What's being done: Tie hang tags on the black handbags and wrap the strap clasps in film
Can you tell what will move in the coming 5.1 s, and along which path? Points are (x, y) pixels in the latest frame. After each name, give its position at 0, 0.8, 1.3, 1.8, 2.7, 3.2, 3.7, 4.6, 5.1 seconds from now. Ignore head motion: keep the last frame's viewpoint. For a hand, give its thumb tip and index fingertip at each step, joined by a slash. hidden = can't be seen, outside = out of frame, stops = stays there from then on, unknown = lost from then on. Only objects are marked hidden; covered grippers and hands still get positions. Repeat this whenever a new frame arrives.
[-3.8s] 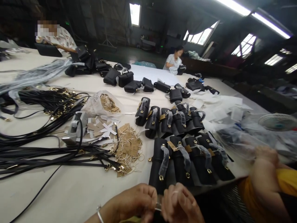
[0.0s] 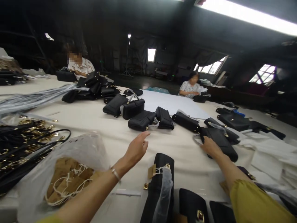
black handbag with film-wrapped handle: (141, 120) (141, 127) (105, 187) outside outside stops
black handbag with film-wrapped handle: (220, 142) (219, 146) outside hidden hidden hidden hidden hidden hidden
left hand: (146, 141)/(151, 133) (140, 137)/(139, 138) (112, 145)/(88, 154) outside unknown
right hand: (202, 143)/(202, 139) (197, 146)/(200, 150) unknown

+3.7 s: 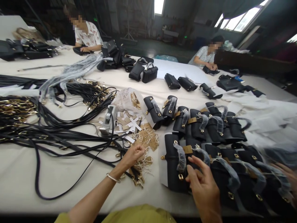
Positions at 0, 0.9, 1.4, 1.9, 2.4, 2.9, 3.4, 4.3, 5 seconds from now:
brown hang tag with string: hidden hidden (138, 154) (146, 166) (152, 169) (166, 183) (179, 193) (197, 165) (179, 139)
left hand: (144, 151)/(143, 154) (141, 151)/(142, 150) (140, 147)/(139, 149) (150, 152)/(148, 152) (155, 161)/(155, 160) (157, 167)/(159, 165) (172, 169)/(173, 172) (167, 142)/(166, 143) (167, 140)/(167, 141)
right hand: (185, 165)/(189, 158) (147, 168)/(144, 165) (148, 161)/(147, 158) (148, 155)/(147, 156) (163, 162)/(160, 159) (166, 176)/(165, 180) (199, 168)/(195, 169) (188, 151)/(186, 151) (181, 140)/(181, 143)

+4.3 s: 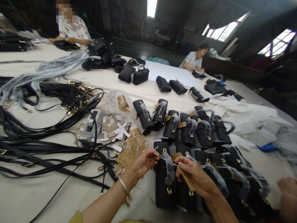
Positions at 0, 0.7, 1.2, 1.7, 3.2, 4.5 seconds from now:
brown hang tag with string: (187, 178) (169, 148) (163, 151) (162, 151) (157, 152) hidden
brown hang tag with string: hidden hidden hidden hidden (136, 135) (125, 161)
left hand: (156, 152)/(155, 154) (157, 148)/(157, 150) (161, 150)/(161, 151) (159, 149)/(160, 151) (136, 135)/(137, 135) (127, 146)/(126, 152)
right hand: (177, 162)/(176, 162) (171, 148)/(171, 152) (166, 154)/(164, 157) (164, 155)/(165, 146) (166, 154)/(167, 146) (126, 152)/(128, 153)

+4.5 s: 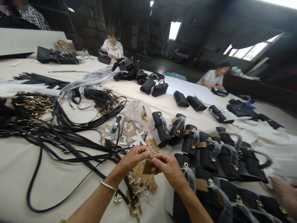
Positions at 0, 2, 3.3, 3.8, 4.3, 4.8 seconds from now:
brown hang tag with string: (148, 167) (167, 163) (171, 117) (168, 117) (165, 117) (155, 117)
left hand: (151, 153)/(150, 159) (131, 179)/(136, 179) (161, 122)/(160, 123) (161, 117)/(162, 122) (157, 125)/(157, 123) (153, 115)/(154, 113)
right hand: (152, 158)/(150, 161) (165, 149)/(162, 143) (161, 122)/(162, 122) (160, 122)/(163, 122) (166, 111)/(167, 115) (161, 110)/(160, 111)

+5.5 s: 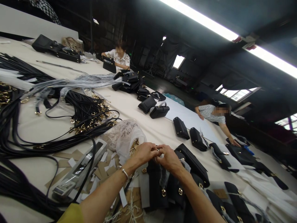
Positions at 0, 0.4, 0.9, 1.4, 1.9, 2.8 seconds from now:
black handbag with film-wrapped handle: (158, 178) (158, 178) (158, 178) (158, 178) (162, 178) (169, 166)
brown hang tag with string: (157, 152) (154, 157) (152, 156) (163, 150) (180, 162) hidden
left hand: (159, 153)/(156, 155) (149, 148)/(151, 151) (148, 149)/(149, 152) (151, 157)/(149, 160) (155, 169)/(153, 162) (165, 153)/(166, 145)
right hand: (157, 158)/(155, 158) (156, 158)/(157, 160) (154, 157)/(154, 160) (165, 149)/(163, 148) (184, 163)/(183, 162) (206, 165)/(200, 172)

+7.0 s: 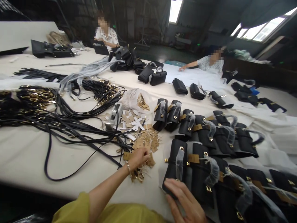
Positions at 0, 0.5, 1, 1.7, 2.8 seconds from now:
brown hang tag with string: (149, 158) (143, 156) (147, 167) (193, 186) (185, 155)
left hand: (148, 155)/(147, 158) (146, 146)/(149, 147) (154, 164)/(158, 159) (171, 158)/(176, 160) (171, 140)/(168, 142)
right hand: (166, 193)/(161, 182) (143, 154)/(145, 154) (143, 171)/(142, 162) (194, 173)/(189, 176) unknown

